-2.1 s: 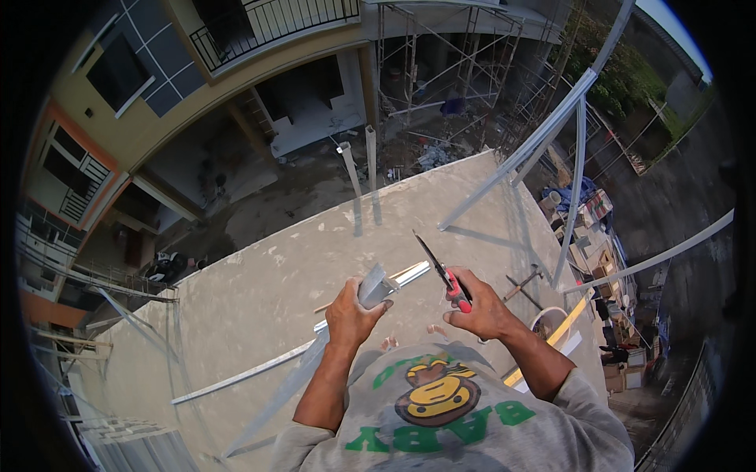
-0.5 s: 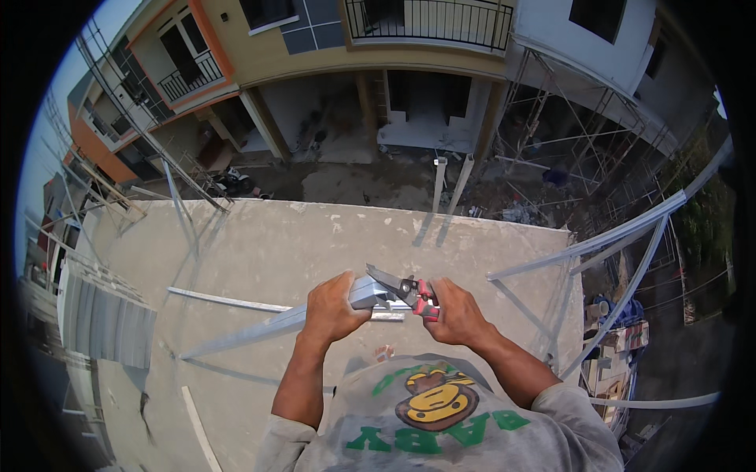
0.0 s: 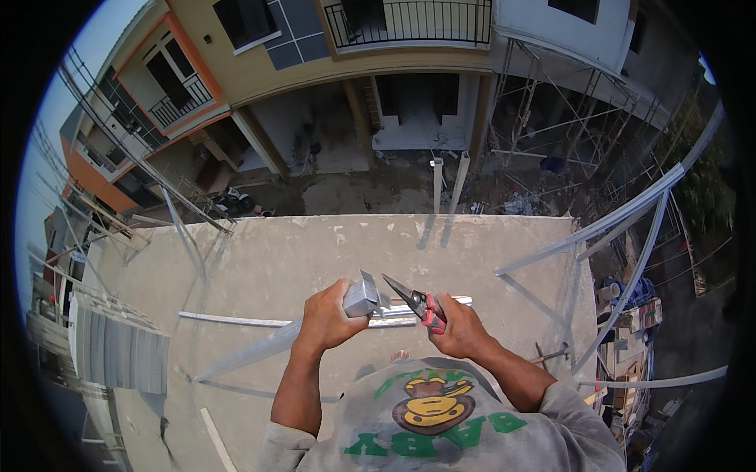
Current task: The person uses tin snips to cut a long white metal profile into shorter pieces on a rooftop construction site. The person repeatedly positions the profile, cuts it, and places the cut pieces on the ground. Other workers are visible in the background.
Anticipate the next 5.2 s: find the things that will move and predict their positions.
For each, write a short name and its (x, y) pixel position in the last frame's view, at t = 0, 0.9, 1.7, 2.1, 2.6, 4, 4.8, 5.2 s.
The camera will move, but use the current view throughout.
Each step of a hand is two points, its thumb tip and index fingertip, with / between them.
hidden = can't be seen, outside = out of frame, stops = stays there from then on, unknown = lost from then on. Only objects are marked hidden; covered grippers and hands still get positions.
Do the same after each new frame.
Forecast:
red-handled tin snips: (421, 304) (412, 312) (512, 421) (501, 429) (495, 396) outside outside outside
long silver metal profile: (272, 343) (285, 342) (362, 362) (388, 343) (202, 366) stops
left hand: (363, 317)/(353, 293) (381, 311)/(371, 288) (453, 355)/(443, 346) (448, 333)/(438, 327) (351, 363)/(347, 363) outside outside outside
right hand: (432, 331)/(438, 311) (425, 343)/(432, 323) (503, 432)/(515, 431) (493, 438)/(502, 439) (495, 414)/(505, 409) outside outside outside

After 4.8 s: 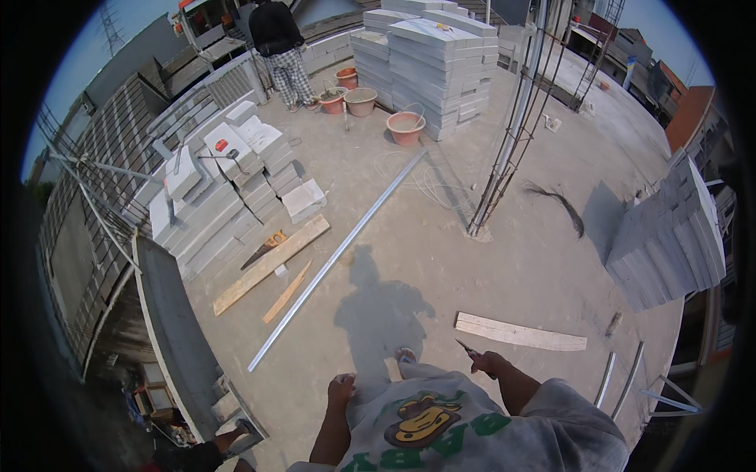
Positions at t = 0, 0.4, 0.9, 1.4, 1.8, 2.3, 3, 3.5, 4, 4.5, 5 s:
red-handled tin snips: (474, 354) (430, 236) (381, 179) (360, 227) (357, 236) (326, 204) (211, 212) (278, 167) (320, 116) (339, 196) (259, 223)
long silver metal profile: (338, 254) (338, 254) (338, 254) (340, 259) (333, 273) (300, 260) (252, 186) (257, 233) (232, 257) (222, 316) (269, 266)
left hand: (350, 375)/(349, 377) (330, 279)/(330, 286) (317, 216)/(321, 225) (413, 273)/(419, 278) (396, 268)/(406, 274) (313, 245)/(315, 258) (336, 320)/(341, 323) (325, 332)/(336, 341) (203, 282)/(207, 282) (164, 380)/(171, 363) (282, 458)/(285, 440)
right hand: (470, 371)/(480, 367) (425, 247)/(438, 247) (394, 180)/(394, 174) (364, 224)/(356, 221) (363, 231)/(355, 232) (333, 202)/(323, 209) (228, 197)/(216, 197) (292, 168)/(286, 160) (333, 121)/(329, 108) (329, 188)/(336, 199) (253, 195)/(246, 215)

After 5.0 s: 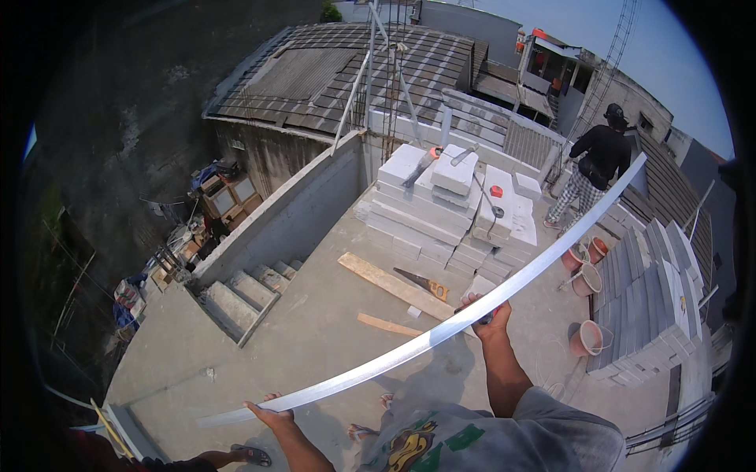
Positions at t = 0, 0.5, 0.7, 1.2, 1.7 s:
red-handled tin snips: (478, 314) (443, 268) (424, 265) (420, 275) (418, 287)
long silver metal profile: (437, 335) (461, 258) (448, 235) (438, 234) (434, 241)
left hand: (242, 404)/(262, 400) (306, 414)/(320, 417) (317, 399)/(329, 405) (345, 374)/(347, 385) (331, 376)/(327, 388)
right hand: (501, 293)/(481, 296) (476, 247)/(449, 252) (437, 249)/(421, 254) (417, 267)/(410, 270) (413, 282)/(409, 284)

